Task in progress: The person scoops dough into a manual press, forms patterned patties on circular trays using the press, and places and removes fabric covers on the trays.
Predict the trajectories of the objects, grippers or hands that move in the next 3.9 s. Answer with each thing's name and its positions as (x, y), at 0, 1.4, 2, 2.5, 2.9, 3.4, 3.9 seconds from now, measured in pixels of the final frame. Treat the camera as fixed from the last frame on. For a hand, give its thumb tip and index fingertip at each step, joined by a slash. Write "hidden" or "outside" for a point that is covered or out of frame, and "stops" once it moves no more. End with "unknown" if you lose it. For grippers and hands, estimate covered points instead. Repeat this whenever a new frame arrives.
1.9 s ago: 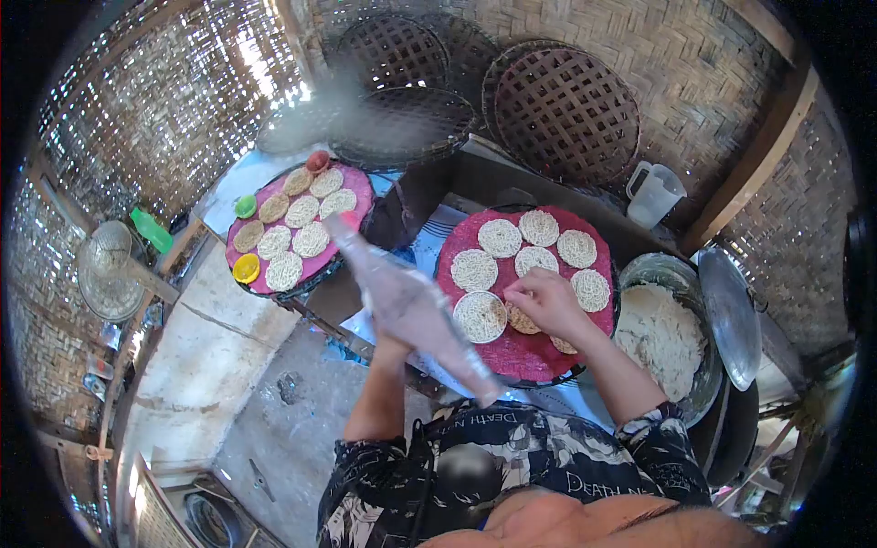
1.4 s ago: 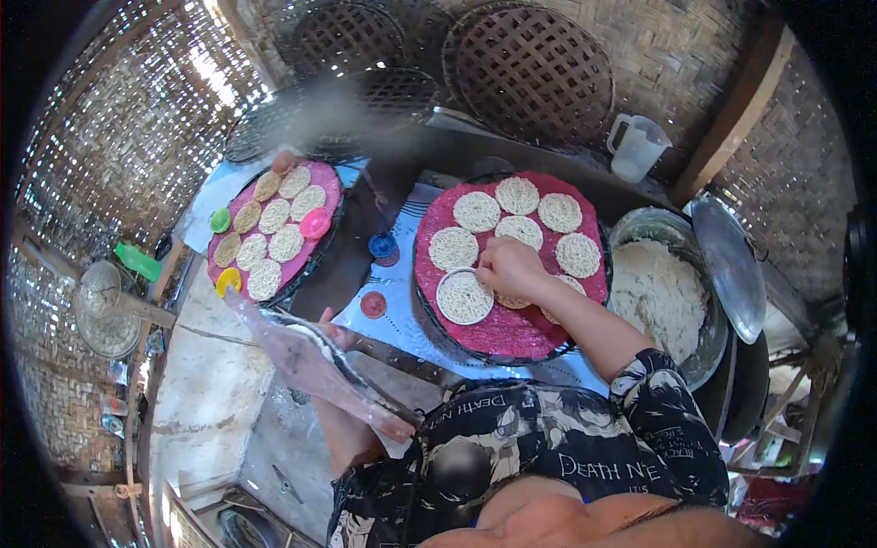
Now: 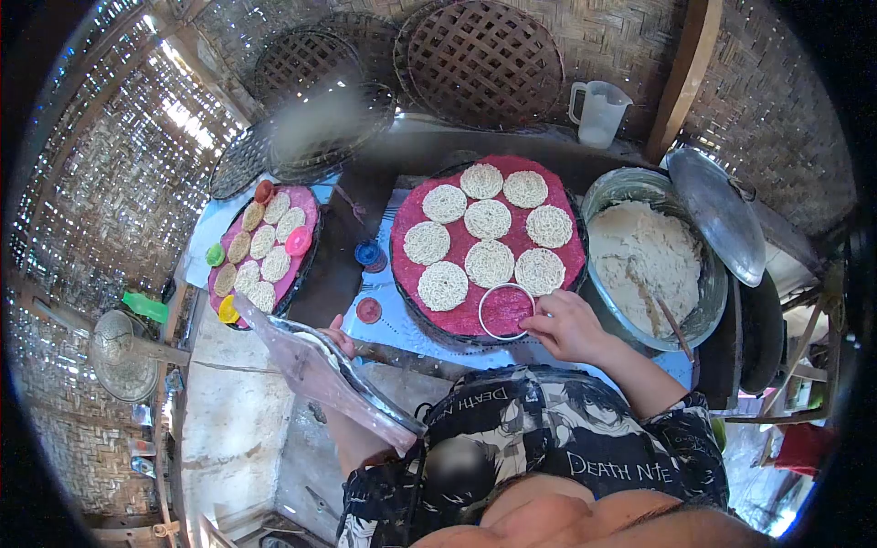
wooden press plunger with white piston: (315, 373) (325, 372) (452, 296) (659, 384) (750, 300) (477, 191) (385, 234)
dough press barrel with metallic handles: (343, 367) (350, 366) (433, 296) (622, 313) (593, 289) (331, 292) (278, 329)
left hand: (336, 340)/(329, 343) (352, 347)/(347, 347) (465, 310)/(450, 293) (584, 328)/(579, 322) (599, 318)/(606, 261) (356, 250)/(356, 222) (280, 299)/(279, 278)
right hand: (539, 335)/(530, 326) (537, 343)/(525, 329) (546, 297)/(555, 233) (628, 382)/(640, 377) (799, 314)/(812, 311) (665, 300)/(675, 281) (679, 307)/(676, 304)

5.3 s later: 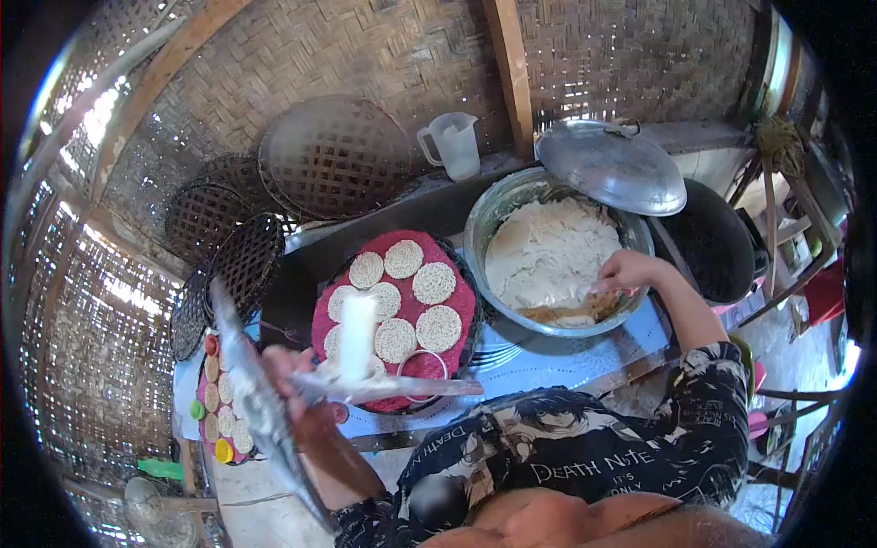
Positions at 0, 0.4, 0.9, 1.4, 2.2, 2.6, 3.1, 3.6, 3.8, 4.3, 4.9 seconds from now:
wooden press plunger with white piston: (359, 386) (450, 366) (527, 343) (522, 346) (486, 325) (504, 326) (516, 352) (509, 333) (514, 358) (495, 317) (491, 316)
dough press barrel with metallic handles: (263, 404) (502, 304) (503, 287) (497, 275) (447, 276) (478, 265) (501, 278) (489, 269) (506, 276) (466, 267) (509, 275)
wooden-handled dough knife: (600, 295) (599, 257) (605, 243) (617, 238) (548, 264) (566, 269) (603, 240) (595, 236) (613, 229) (561, 228) (586, 254)
left hand: (299, 395)/(274, 370) (509, 304)/(497, 269) (511, 285)/(502, 260) (502, 265)/(487, 236) (478, 270)/(476, 254) (488, 266)/(487, 250) (514, 273)/(503, 251) (492, 260)/(497, 249) (514, 275)/(501, 258) (478, 241)/(490, 232) (514, 278)/(501, 246)
right hand: (598, 293)/(607, 293) (635, 264)/(617, 259) (565, 290)/(548, 279) (622, 247)/(630, 233) (572, 275)/(579, 257) (594, 280)/(597, 264) (546, 286)/(551, 267) (602, 242)/(606, 230) (572, 267)/(567, 257) (586, 237)/(591, 220) (611, 251)/(624, 241)

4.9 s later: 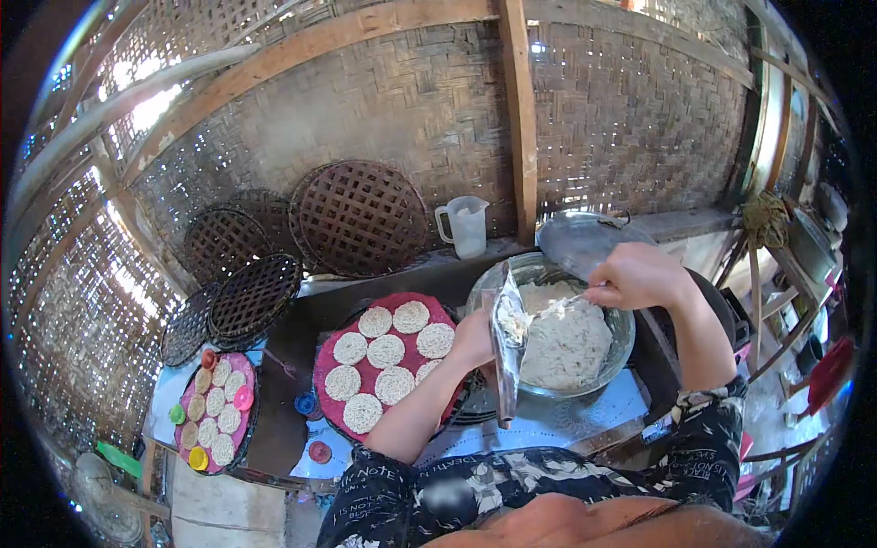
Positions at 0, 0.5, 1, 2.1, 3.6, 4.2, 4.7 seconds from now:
wooden press plunger with white piston: (490, 368) (487, 368) (510, 348) (510, 360) (503, 281) (430, 372) (446, 364)
dough press barrel with metallic handles: (510, 332) (469, 313) (482, 299) (491, 307) (470, 322) (343, 311) (378, 404)
wooden-handled dough knife: (575, 299) (574, 277) (564, 304) (562, 306) (539, 354) (574, 361) (574, 361)
left hand: (514, 333)/(505, 307) (486, 312)/(491, 307) (481, 291)/(484, 282) (487, 294)/(498, 292) (477, 289)/(477, 270) (367, 351)/(373, 331) (415, 431)/(407, 382)
right hand: (594, 297)/(605, 291) (598, 286)/(596, 276) (573, 325)/(579, 314) (568, 316)/(574, 308) (561, 363)/(560, 364) (524, 347)/(435, 381) (443, 397)/(436, 328)

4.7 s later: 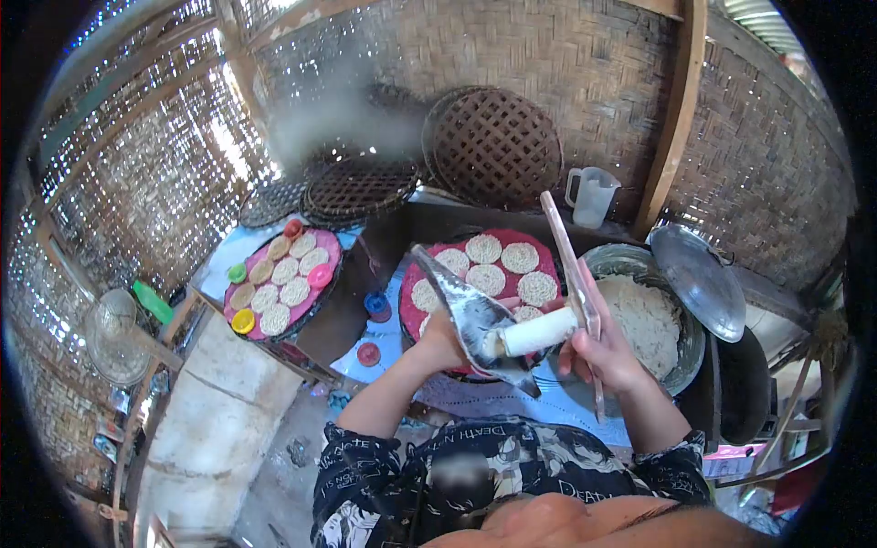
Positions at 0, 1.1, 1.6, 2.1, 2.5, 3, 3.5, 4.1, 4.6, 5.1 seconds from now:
wooden press plunger with white piston: (582, 308) (516, 291) (501, 304) (489, 294) (492, 316) (503, 323) (592, 412) (574, 408) (579, 412) (585, 417)
dough press barrel with metallic handles: (477, 326) (493, 337) (492, 336) (489, 321) (484, 340) (497, 345) (582, 419) (562, 421) hidden hidden
white ring mold: (492, 357) (492, 357) (492, 357) (492, 357) (492, 357) (492, 357) (492, 357) (492, 357) (492, 355) (514, 360)
small red plastic cup: (369, 353) (369, 353) (369, 353) (369, 353) (369, 353) (369, 353) (368, 352) (372, 353) (385, 382) (372, 376)
left hand: (500, 366)/(513, 315) (432, 274)/(451, 205) (399, 270)/(435, 256) (402, 253)/(431, 245) (403, 268)/(432, 268) (411, 262)/(447, 258) (365, 354)/(366, 355) (387, 358)/(359, 338) (401, 384)/(369, 373) (393, 383)/(350, 361)
right hand: (577, 338)/(578, 272) (584, 311)/(542, 366) (550, 315)/(542, 352) (539, 312)/(536, 329) (534, 341)/(536, 354) (551, 361)/(550, 359) (595, 446)/(607, 423) (575, 407)/(581, 398) (520, 348)/(529, 350) (541, 355)/(546, 357)

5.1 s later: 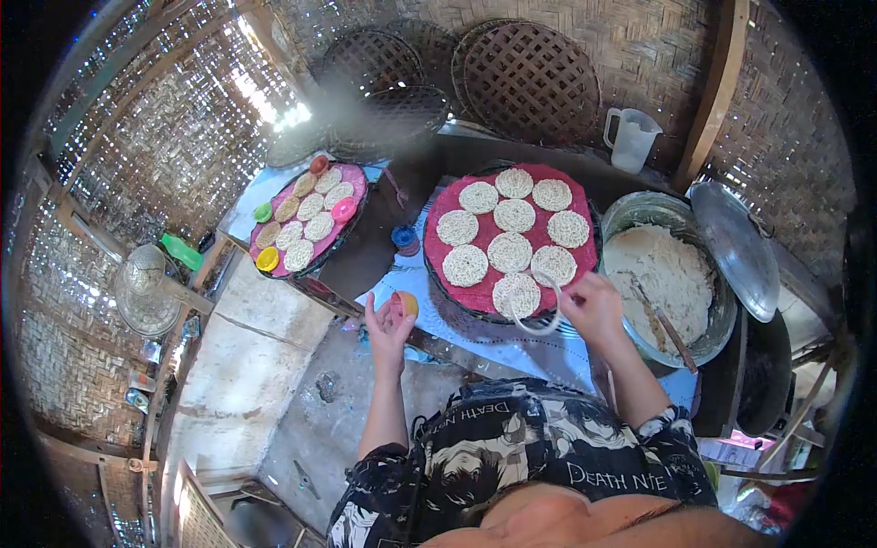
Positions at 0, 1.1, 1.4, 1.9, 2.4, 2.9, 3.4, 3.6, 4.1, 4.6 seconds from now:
wooden-handled dough knife: (663, 323) (663, 323) (663, 323) (650, 308) (636, 292) (648, 302) (649, 304) (651, 303) (671, 330) (671, 330)
small red plastic cup: (392, 311) (591, 255) stops
small yellow plastic cup: (407, 306) (466, 295) stops
small blue plastic cup: (403, 236) (403, 236) (403, 236) (403, 236) (405, 235) (403, 224) (446, 197) stops
left hand: (412, 319)/(370, 296) (480, 314)/(437, 264) (479, 314)/(446, 261) (440, 279)/(410, 252) (396, 238)/(396, 244) (392, 225)/(398, 228) (432, 191)/(432, 193) (431, 190)/(426, 189) (422, 255)/(427, 259) (427, 261)/(429, 253)
right hand: (565, 300)/(571, 303) (608, 256)/(606, 252) (606, 246)/(606, 248) (611, 237)/(616, 238) (629, 278)/(634, 283) (628, 290)/(633, 292) (636, 302)/(643, 301) (638, 305)/(645, 304) (610, 276)/(625, 258) (590, 268)/(612, 237)

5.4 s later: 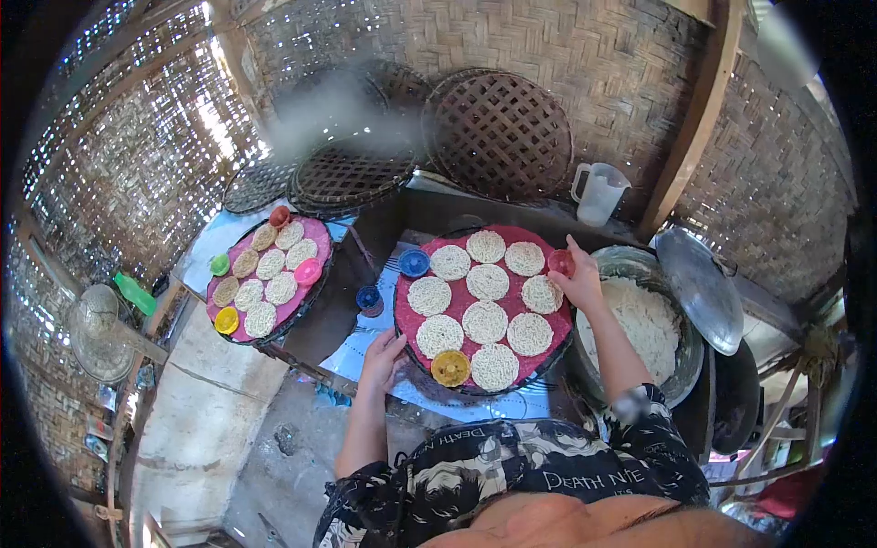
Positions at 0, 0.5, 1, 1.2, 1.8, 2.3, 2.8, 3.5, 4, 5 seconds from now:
round tray with red cloth and patties: (484, 308) (484, 308) (484, 309) (484, 311) (371, 239) (246, 261) (253, 265) (256, 271) stops
small red plastic cup: (562, 262) (558, 264) (557, 265) (557, 264) (431, 146) (254, 193) (260, 206) stops
small yellow plastic cup: (449, 367) (449, 367) (450, 367) (453, 371) (360, 320) (280, 283) (283, 280) (287, 287) stops
small blue plastic cup: (412, 263) (412, 263) (414, 262) (412, 264) (270, 233) (190, 298) (201, 302) (205, 310) stops
woven bamboo lattice tray: (352, 169) (352, 169) (352, 169) (352, 169) (352, 169) (352, 169) (352, 169) (352, 169) (352, 169) (416, 155)
left hand: (403, 335)/(407, 325) (402, 337)/(407, 329) (413, 335)/(421, 325) (412, 337)/(419, 326) (302, 312)/(311, 294) (240, 313)/(236, 303) (246, 311)/(243, 306) (244, 327)/(256, 317) (358, 239)/(363, 235) (394, 191)/(403, 178)
right hand: (552, 277)/(571, 236) (547, 273)/(570, 234) (593, 309)/(608, 285) (616, 320)/(624, 301) (634, 338)/(638, 323) (629, 342)/(630, 325) (621, 342)/(622, 327) (625, 346)/(625, 331) (624, 360)/(628, 333) (675, 410)/(679, 327)

